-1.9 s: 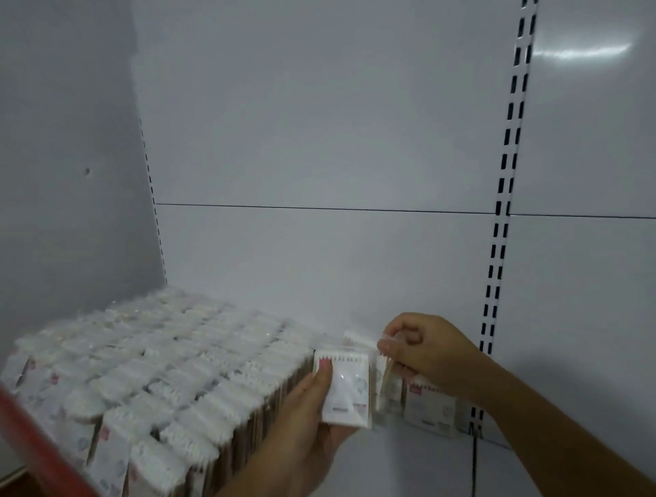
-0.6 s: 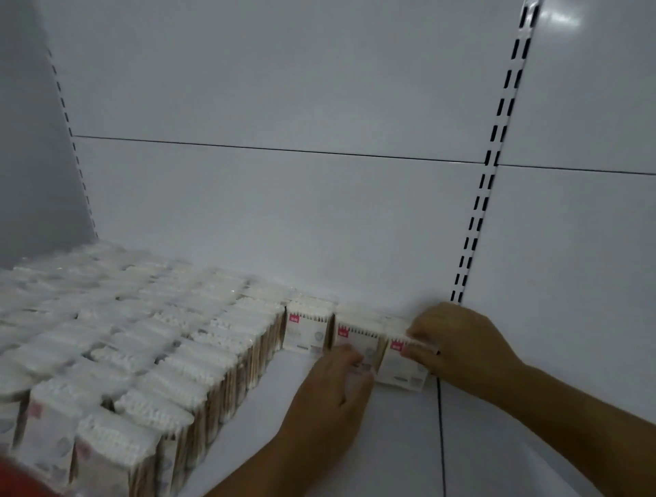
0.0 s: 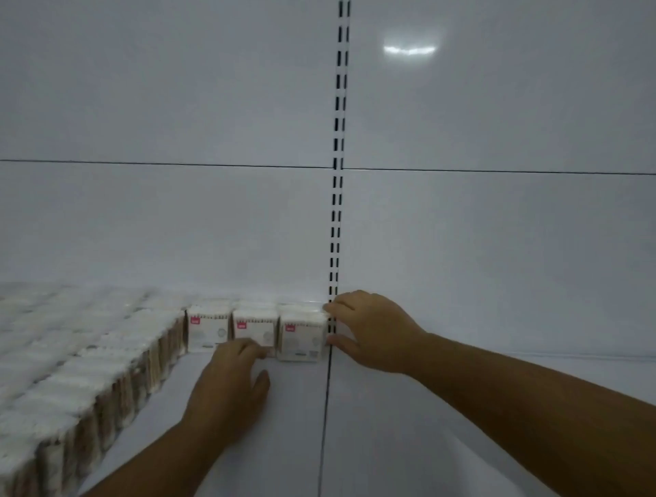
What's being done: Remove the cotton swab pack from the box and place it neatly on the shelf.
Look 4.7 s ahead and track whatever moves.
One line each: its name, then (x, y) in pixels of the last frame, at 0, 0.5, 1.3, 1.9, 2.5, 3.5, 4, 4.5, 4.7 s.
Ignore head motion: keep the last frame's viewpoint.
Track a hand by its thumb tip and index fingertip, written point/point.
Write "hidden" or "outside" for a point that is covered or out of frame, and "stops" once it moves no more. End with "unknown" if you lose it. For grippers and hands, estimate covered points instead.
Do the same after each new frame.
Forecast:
white cotton swab pack: hidden hidden outside outside outside outside outside (464, 357) (364, 345)
left hand: (268, 365)/(272, 346) outside outside outside outside outside outside outside outside/(292, 473)
right hand: (330, 334)/(326, 303) outside outside outside outside outside outside (509, 347)/(487, 345) (375, 320)/(371, 320)

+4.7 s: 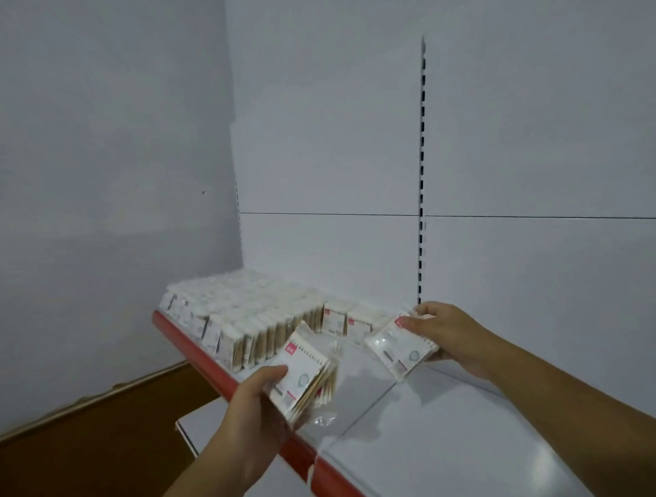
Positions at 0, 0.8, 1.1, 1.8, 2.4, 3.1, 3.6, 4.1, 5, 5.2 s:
white cotton swab pack: (299, 376) (279, 323) (299, 321) (348, 331) (349, 334) (349, 330) (350, 333) (346, 328) (335, 331) hidden
white cotton swab pack: (401, 345) (328, 306) (325, 311) (325, 311) (325, 311) (325, 311) (325, 311) (325, 311) hidden hidden
white cotton swab pack: hidden hidden (329, 312) (392, 265) (404, 242) (372, 310) (369, 339) (361, 332) (362, 341) hidden
left hand: (293, 376)/(308, 369) (284, 325)/(301, 321) (302, 326)/(319, 321) (339, 339)/(341, 331) (351, 332)/(331, 310) (359, 345)/(338, 314) (354, 340)/(331, 314) (354, 336)/(327, 308) (502, 350)/(500, 342) outside
right hand: (396, 320)/(401, 324) (329, 289)/(332, 299) (354, 309)/(349, 313) (417, 282)/(406, 269) (409, 263)/(416, 230) (366, 326)/(378, 297) (365, 351)/(374, 312) (366, 347)/(380, 308) outside unknown

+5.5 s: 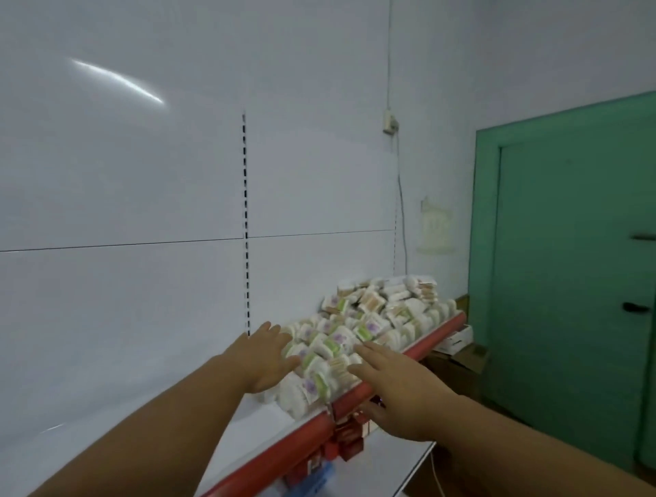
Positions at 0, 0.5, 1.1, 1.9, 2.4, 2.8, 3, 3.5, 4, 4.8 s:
white cotton swab pack: hidden hidden (423, 278) (413, 261) (401, 255) (411, 257) (406, 255) (379, 256) (279, 308) hidden
white cotton swab pack: hidden hidden hidden hidden hidden (434, 284) (428, 288) (434, 259) (335, 277) outside
left hand: (300, 353)/(293, 329) (370, 298)/(364, 285) (394, 282)/(391, 279) (412, 262)/(410, 262) (409, 253)/(396, 258) (414, 256)/(410, 258) (408, 255)/(400, 257) (372, 255)/(374, 258) (268, 310)/(256, 314) unknown
right hand: (355, 397)/(339, 353) (424, 334)/(414, 308) (432, 289)/(431, 262) (423, 271)/(416, 250) (431, 279)/(428, 271) (429, 274)/(413, 258) (429, 298)/(416, 287) (436, 258)/(432, 256) (325, 273)/(327, 267) outside

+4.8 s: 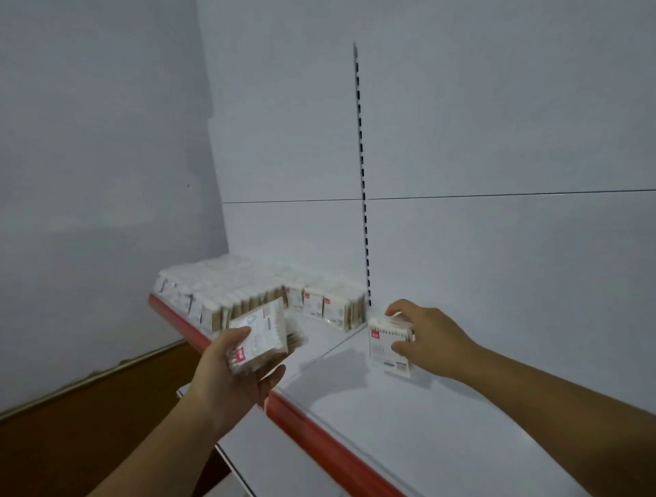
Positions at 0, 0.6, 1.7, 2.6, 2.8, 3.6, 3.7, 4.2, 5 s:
white cotton swab pack: (257, 337) (247, 301) (287, 314) (314, 310) (318, 313) (312, 308) stops
white cotton swab pack: hidden hidden (316, 250) (322, 283) (331, 313) stops
white cotton swab pack: (391, 344) (297, 303) stops
left hand: (253, 335)/(271, 327) (241, 295)/(263, 295) (284, 315)/(291, 311) (311, 310)/(324, 276) (314, 312)/(328, 279) (335, 281)/(351, 248) (384, 279)/(400, 249) outside unknown
right hand: (393, 343)/(385, 314) (296, 309)/(296, 299) (323, 257)/(317, 252) (324, 287)/(327, 274) (334, 329)/(338, 305) (394, 323)/(403, 285) (454, 354)/(463, 307) unknown

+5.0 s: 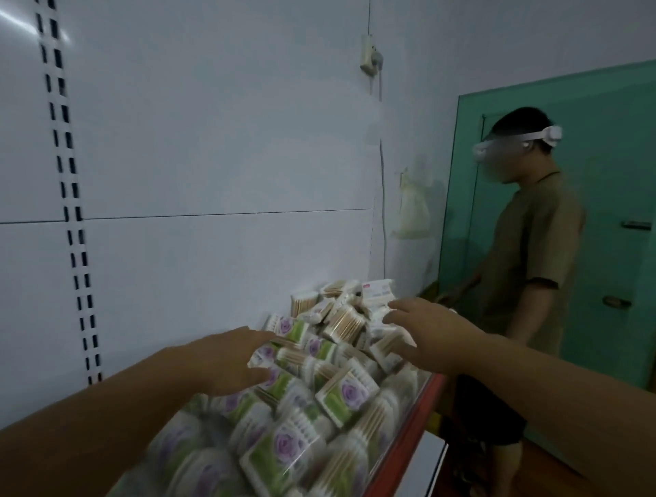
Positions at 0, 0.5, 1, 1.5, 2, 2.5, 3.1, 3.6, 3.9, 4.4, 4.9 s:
white cotton swab pack: (377, 293) (376, 292) (349, 267) (335, 281) (347, 258) (257, 285) hidden hidden hidden hidden hidden
white cotton swab pack: hidden hidden hidden (363, 282) (363, 282) (352, 256) hidden hidden hidden hidden hidden
left hand: (275, 367)/(279, 328) (318, 304)/(325, 308) (349, 270)/(344, 277) (344, 286)/(332, 293) (360, 261)/(346, 265) (267, 286)/(255, 292) unknown
right hand: (388, 340)/(375, 313) (375, 300)/(371, 285) (355, 275)/(347, 256) (388, 296)/(373, 293) (357, 266)/(346, 255) (351, 249)/(348, 251) unknown

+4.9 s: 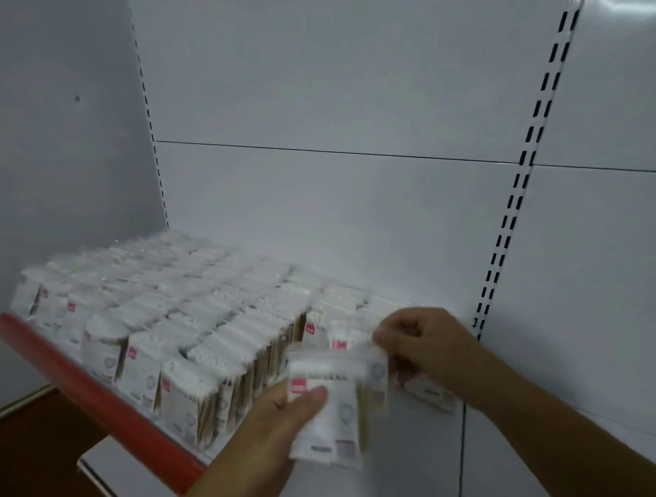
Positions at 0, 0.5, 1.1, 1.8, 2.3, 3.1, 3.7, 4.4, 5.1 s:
white cotton swab pack: (326, 410) (319, 389) (331, 394) (387, 367) (387, 360) (374, 363) hidden hidden hidden
white cotton swab pack: (361, 364) (398, 358) (388, 365) (483, 372) (433, 386) (430, 380) (429, 392) hidden hidden
left hand: (338, 405)/(343, 373) (295, 369)/(319, 361) (306, 365)/(338, 363) (388, 377)/(373, 322) (390, 372)/(368, 303) (346, 373)/(355, 320) (397, 356)/(378, 300) unknown
right hand: (370, 335)/(373, 341) (399, 330)/(407, 334) (385, 326)/(402, 338) (454, 357)/(474, 329) (410, 396)/(409, 305) (414, 399)/(410, 305) outside unknown

